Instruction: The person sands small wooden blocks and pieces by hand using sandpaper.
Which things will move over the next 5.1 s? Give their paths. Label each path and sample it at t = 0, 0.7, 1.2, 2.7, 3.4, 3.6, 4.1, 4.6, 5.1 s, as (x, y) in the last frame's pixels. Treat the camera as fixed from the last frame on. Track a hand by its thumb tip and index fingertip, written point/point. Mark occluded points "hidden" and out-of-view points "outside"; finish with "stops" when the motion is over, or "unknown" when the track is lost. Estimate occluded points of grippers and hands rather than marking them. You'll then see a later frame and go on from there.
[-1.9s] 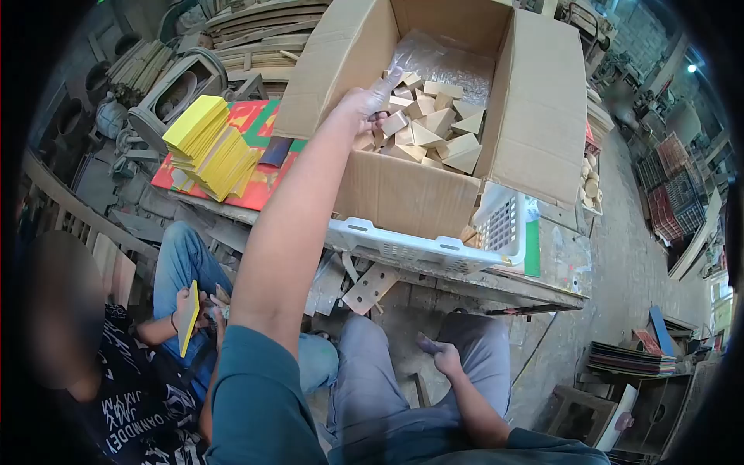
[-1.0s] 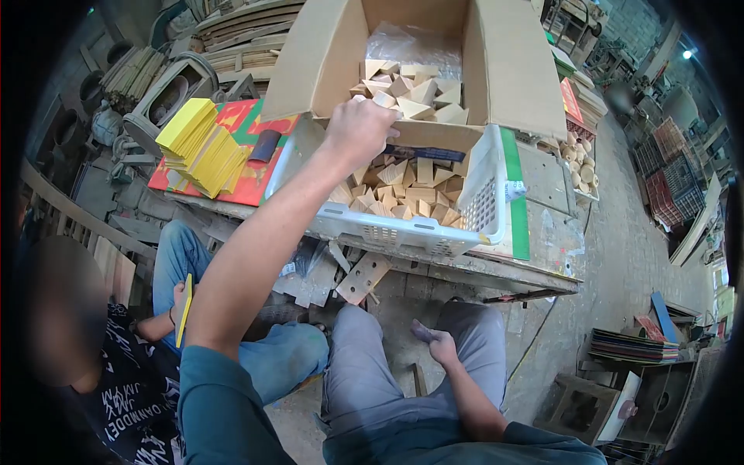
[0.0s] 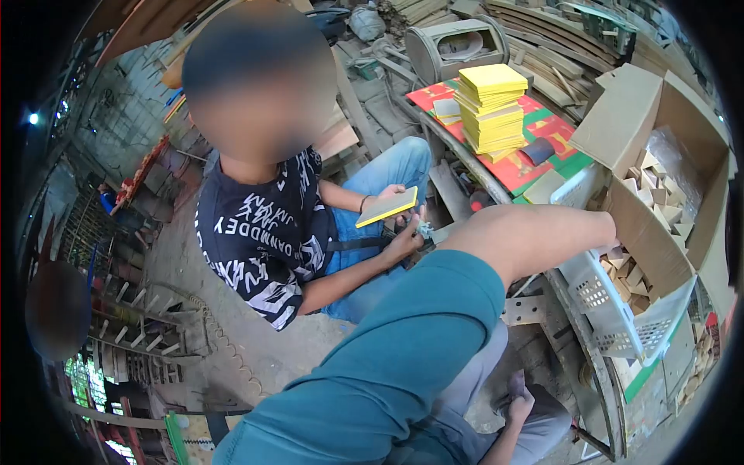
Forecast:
triangular wooden block: hidden hidden (586, 225) (531, 332) (528, 344) (523, 327) (524, 348) (520, 357) (521, 357)
folded sandpaper piece: (516, 382) (516, 383) (520, 383) (545, 337) (538, 352) (527, 349) (535, 355) stops
left hand: (596, 252)/(603, 249) (585, 240)/(587, 234) (584, 184)/(615, 209) (536, 342)/(541, 325) (530, 353)/(535, 336) (525, 339)/(528, 321) (524, 356)/(529, 339) (523, 369)/(528, 350) (524, 365)/(527, 345)
right hand: (515, 387)/(512, 378) (517, 382)/(513, 379) (521, 382)/(517, 378) (527, 350)/(544, 327) (552, 348)/(533, 340) (548, 348)/(522, 343) (551, 349)/(526, 344) stops

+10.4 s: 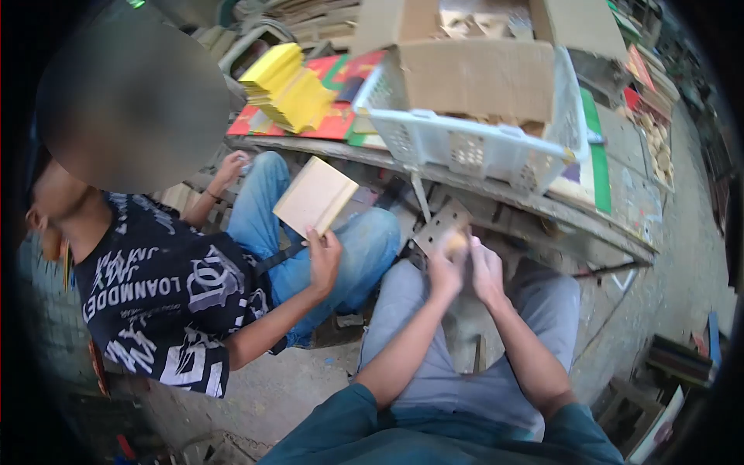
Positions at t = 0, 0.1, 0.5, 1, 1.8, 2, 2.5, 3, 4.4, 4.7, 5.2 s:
folded sandpaper piece: (468, 244) (470, 242) (476, 234) (476, 225) (484, 221) (479, 229) (480, 230) (524, 228) (474, 234) (476, 235) (467, 239)
right hand: (473, 240)/(464, 248) (475, 236)/(467, 243) (484, 234)/(471, 250) (464, 244)/(478, 222) (470, 244)/(486, 217) (466, 253)/(486, 226) (471, 249)/(477, 223) (541, 219)/(529, 213) (476, 250)/(479, 221) (473, 249)/(478, 220) (467, 258)/(467, 226)

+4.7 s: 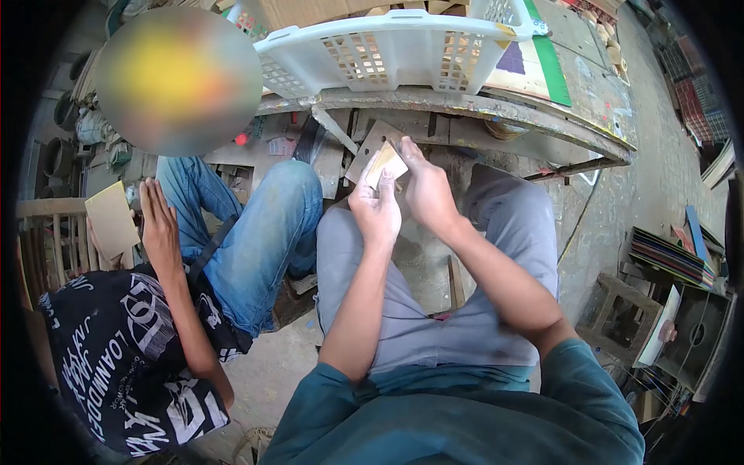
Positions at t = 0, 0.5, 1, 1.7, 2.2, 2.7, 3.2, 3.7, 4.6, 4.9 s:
triangular wooden block: (386, 164) (375, 171) (378, 164) (374, 172) (391, 174) (413, 165) (425, 175) stops
folded sandpaper piece: (405, 159) (393, 168) (401, 153) (392, 182) (412, 176) (440, 188) (439, 173) (434, 172) (435, 172) (428, 163)
left hand: (385, 170)/(379, 155) (379, 167)/(379, 156) (375, 169)/(376, 158) (383, 167)/(378, 156) (409, 173)/(398, 158) (423, 176)/(410, 156) (431, 187)/(420, 165) stops
right hand: (406, 176)/(403, 141) (400, 191)/(389, 153) (415, 173)/(407, 136) (400, 184)/(385, 153) (415, 195)/(405, 161) (450, 160)/(423, 177) (447, 149)/(423, 174) (441, 147)/(414, 165) (439, 139)/(415, 162) (436, 139)/(414, 159)

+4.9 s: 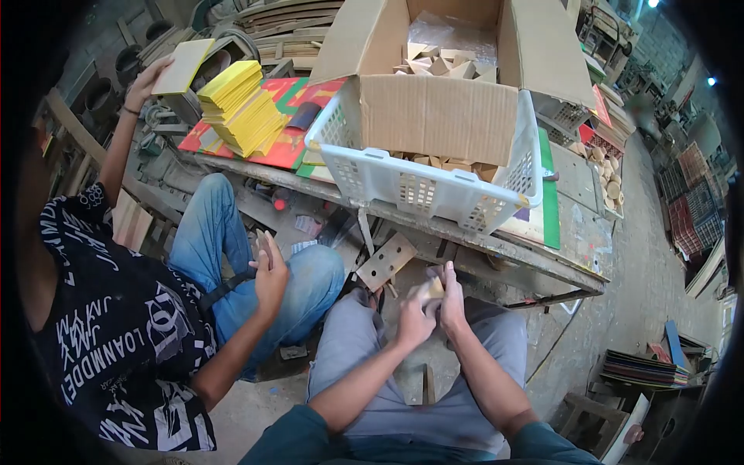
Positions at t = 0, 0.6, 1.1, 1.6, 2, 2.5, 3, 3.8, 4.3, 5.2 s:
triangular wooden block: (431, 289) (429, 284) (426, 284) (411, 273) (426, 282) (409, 270) (424, 277) (415, 271) stops
folded sandpaper piece: (439, 280) (439, 283) (439, 286) (426, 293) (438, 292) (425, 291) (436, 284) (428, 279) stops
left hand: (433, 299)/(432, 279) (433, 293)/(427, 277) (431, 292)/(424, 275) (420, 282)/(412, 267) (433, 286)/(425, 271) (419, 276)/(409, 263) (432, 285)/(425, 269) (422, 277)/(416, 266) stops
right hand: (451, 264)/(428, 275) (449, 266)/(425, 274) (448, 261)/(421, 269) (441, 269)/(419, 287) (450, 263)/(428, 278) (441, 270)/(418, 282) (448, 263)/(426, 273) (429, 272)/(425, 267) (428, 274)/(424, 268) (429, 270)/(430, 264)

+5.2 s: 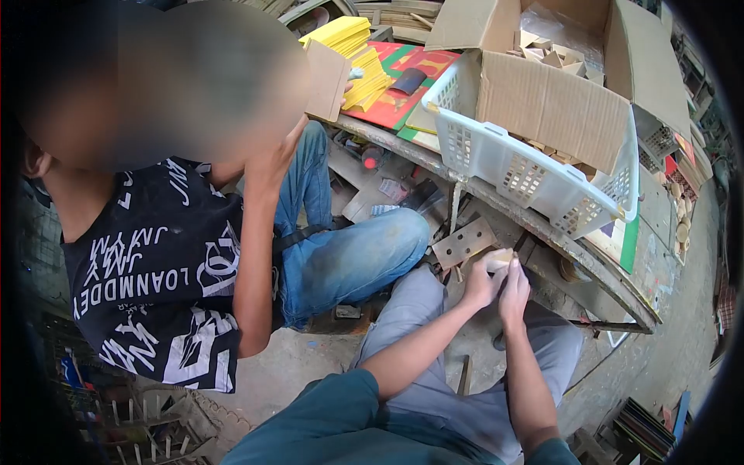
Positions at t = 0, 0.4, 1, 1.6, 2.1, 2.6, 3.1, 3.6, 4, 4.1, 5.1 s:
triangular wooden block: (499, 259) (495, 257) (504, 262) (501, 256) (503, 254) (507, 251) (511, 248) (502, 253) (503, 249) (492, 255) (512, 252)
folded sandpaper piece: (509, 271) (508, 267) (521, 261) (517, 267) (518, 258) (521, 261) (544, 248) (524, 250) (525, 248) (515, 257) (537, 256)
right hand: (513, 260)/(512, 255) (502, 276)/(515, 259) (516, 261)/(524, 254) (495, 286)/(517, 265) (500, 286)/(520, 256) (519, 282)/(519, 251) (538, 276)/(545, 250) (518, 273)/(521, 245) (526, 271)/(528, 246) (508, 278)/(508, 253) (529, 259)/(527, 252)

